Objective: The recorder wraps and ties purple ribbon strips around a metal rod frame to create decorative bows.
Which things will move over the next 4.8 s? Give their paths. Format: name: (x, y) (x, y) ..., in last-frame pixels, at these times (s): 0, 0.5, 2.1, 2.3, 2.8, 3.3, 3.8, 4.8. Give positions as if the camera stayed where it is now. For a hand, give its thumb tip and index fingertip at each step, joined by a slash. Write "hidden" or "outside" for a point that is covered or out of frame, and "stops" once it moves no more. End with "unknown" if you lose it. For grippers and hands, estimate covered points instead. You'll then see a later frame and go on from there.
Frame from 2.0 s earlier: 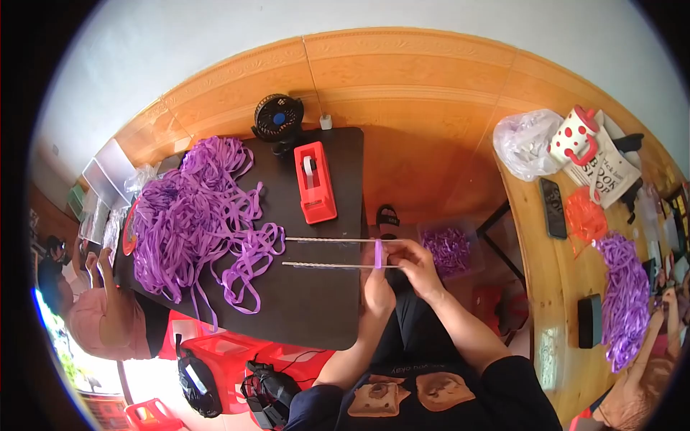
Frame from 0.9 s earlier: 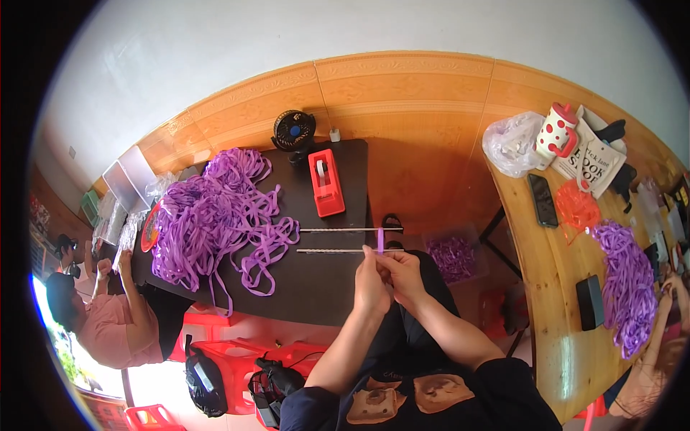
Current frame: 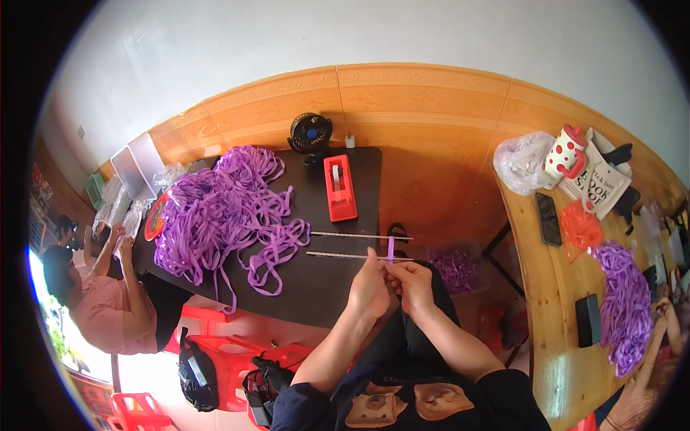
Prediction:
right hand: (392, 264)/(391, 270) (392, 214)/(389, 213) (392, 217)/(397, 221) (398, 251)/(403, 251) (397, 252)/(402, 250) (394, 251)/(402, 250) (391, 252)/(403, 248) (402, 256)/(399, 259)

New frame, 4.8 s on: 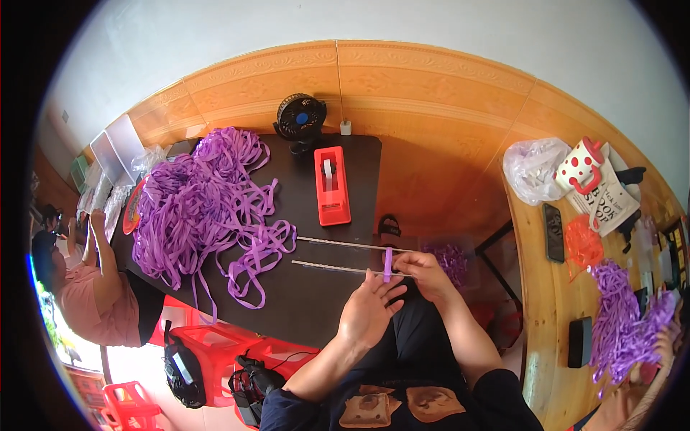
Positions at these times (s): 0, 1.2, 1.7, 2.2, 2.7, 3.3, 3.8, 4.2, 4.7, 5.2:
small folded purple ribbon bundle: (388, 264) (388, 264) (388, 264) (386, 270) (388, 264) (408, 270) hidden hidden hidden hidden
long purple ribbon strip: hidden hidden hidden hidden hidden hidden hidden (263, 240) (201, 206) (138, 203)
left hand: (366, 273)/(394, 273) (368, 273)/(396, 270) (366, 274)/(395, 273) (365, 274)/(394, 274) (367, 275)/(394, 273) outside outside (270, 256)/(263, 252) (150, 169)/(155, 181) (101, 162)/(112, 170)
right hand: (398, 265)/(395, 268) (413, 241)/(387, 240) (410, 244)/(390, 233) (386, 252)/(393, 232) (395, 260)/(383, 237) (415, 248)/(405, 236) (473, 260)/(476, 254) (439, 289)/(441, 279) (422, 297)/(420, 287) (387, 303)/(381, 292)

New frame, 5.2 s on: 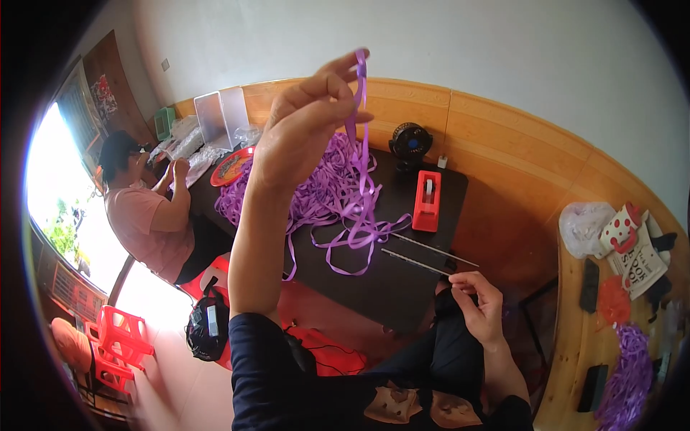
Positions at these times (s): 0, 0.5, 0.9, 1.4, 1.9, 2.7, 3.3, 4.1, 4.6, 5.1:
long purple ribbon strip: (359, 135) (364, 135) (342, 195) (437, 306) (470, 340) (463, 337) (465, 334) (464, 336) (444, 288) (447, 300)
left hand: (341, 97)/(348, 106) (345, 69)/(362, 76) (264, 91)/(280, 82) (456, 285)/(461, 277) (425, 354)/(429, 353) (474, 330)/(479, 333) (470, 334)/(476, 332) (443, 381)/(456, 375) (427, 237)/(438, 230) (437, 245)/(446, 231)
right hand: (456, 292)/(456, 280) (378, 236)/(391, 201) (440, 280)/(437, 288) (465, 308)/(460, 310) (502, 320)/(503, 313) (483, 329)/(484, 323) (485, 311)/(488, 309) (490, 291)/(494, 294) (460, 338)/(462, 333) (450, 364)/(450, 356)

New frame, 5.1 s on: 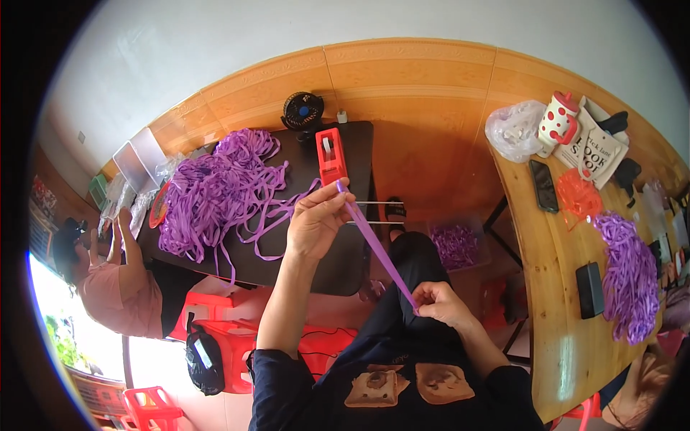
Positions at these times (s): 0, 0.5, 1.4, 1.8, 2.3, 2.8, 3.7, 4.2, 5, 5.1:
long purple ribbon strip: (378, 249) (405, 265) (402, 293) (372, 226) (354, 255) (348, 271) (352, 259) (352, 257) (384, 261) (400, 258)
left hand: (338, 197)/(344, 181) (377, 221)/(388, 210) (376, 251)/(381, 253) (209, 222)/(212, 212) (218, 244)/(222, 243) (211, 262)/(216, 257) (226, 255)/(230, 251) (227, 255)/(230, 246) (210, 266)/(215, 259) (209, 266)/(215, 258)
right hand: (418, 312)/(413, 304) (435, 300)/(435, 290) (444, 245)/(439, 236) (569, 226)/(565, 220) (569, 248)/(567, 246) (562, 253)/(560, 252) (561, 246)/(557, 247) (562, 247)/(558, 246) (552, 242)/(550, 238) (551, 240)/(547, 236)

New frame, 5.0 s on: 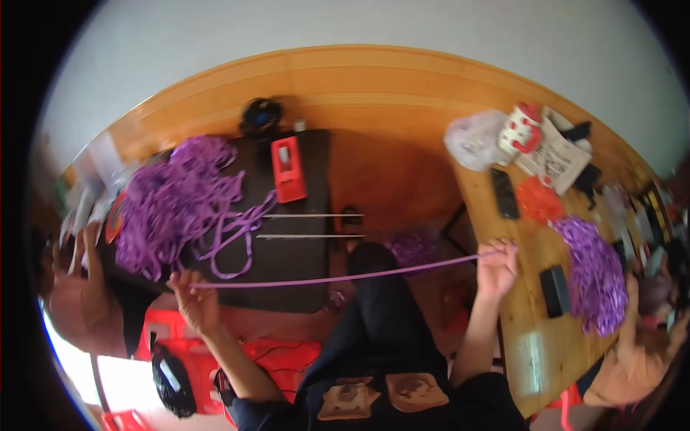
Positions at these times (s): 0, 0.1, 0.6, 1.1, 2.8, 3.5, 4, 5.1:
long purple ribbon strip: (350, 277) (367, 273) (375, 276) (374, 271) (354, 309) (361, 322) stops
left hand: (169, 284)/(174, 277) (169, 284)/(174, 275) (170, 286)/(175, 278) (176, 281)/(181, 275) (191, 292)/(196, 281) (357, 300)/(365, 290) (360, 303)/(364, 293) (364, 301)/(368, 297)
right hand: (518, 250)/(516, 246) (517, 247)/(513, 244) (519, 250)/(515, 244) (515, 247)/(511, 241) (517, 254)/(511, 249) (382, 303)/(378, 292) (381, 300)/(378, 297) (381, 296)/(378, 293)

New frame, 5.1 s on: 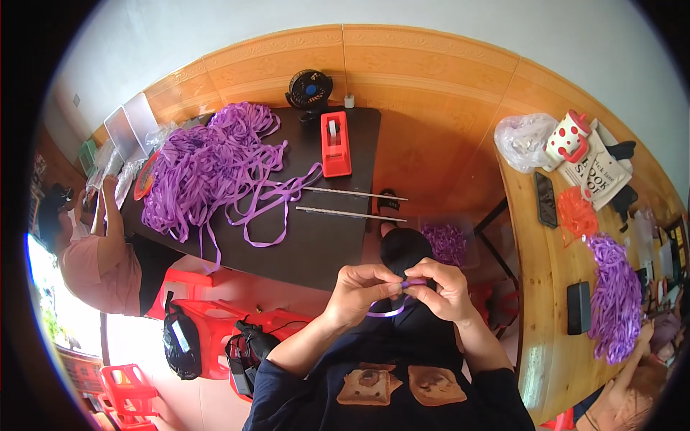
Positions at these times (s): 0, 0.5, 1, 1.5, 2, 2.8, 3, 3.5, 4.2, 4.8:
long purple ribbon strip: (392, 307) (407, 281) (407, 223) (386, 214) (390, 246) (376, 265) (377, 266) (378, 268) (376, 267) (379, 261)
left hand: (396, 286)/(400, 282) (403, 294)/(408, 291) (406, 243)/(409, 242) (387, 231)/(387, 229) (391, 274)/(392, 271) (374, 297)/(373, 296) (374, 296)/(374, 288) (376, 296)/(376, 291) (375, 301)/(374, 295) (370, 302)/(371, 297)
right hand: (413, 283)/(412, 280) (429, 259)/(426, 251) (417, 197)/(413, 191) (388, 189)/(387, 184) (380, 246)/(380, 244) (365, 332)/(364, 332) (367, 334)/(365, 334) (369, 333)/(365, 334) (384, 259)/(381, 248) (377, 275)/(376, 266)

